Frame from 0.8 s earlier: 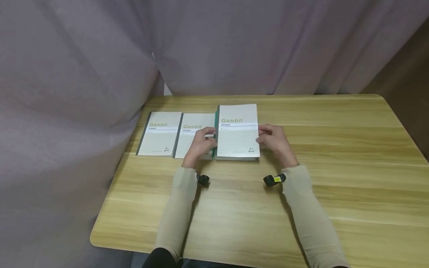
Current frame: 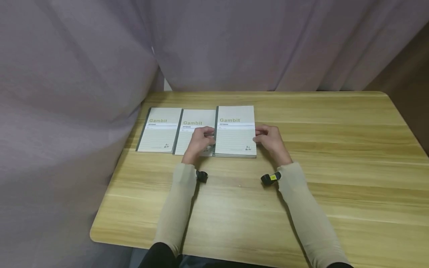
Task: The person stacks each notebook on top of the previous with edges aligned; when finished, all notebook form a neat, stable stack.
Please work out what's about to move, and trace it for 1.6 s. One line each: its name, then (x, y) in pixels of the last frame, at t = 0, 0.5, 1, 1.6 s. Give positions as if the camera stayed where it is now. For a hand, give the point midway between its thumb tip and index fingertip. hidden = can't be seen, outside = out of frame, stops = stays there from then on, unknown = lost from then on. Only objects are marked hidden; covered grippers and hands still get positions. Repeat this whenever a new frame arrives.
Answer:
left hand: (222, 136) (222, 137) (222, 136) (207, 132)
right hand: (261, 134) (261, 135) (260, 134) (254, 124)

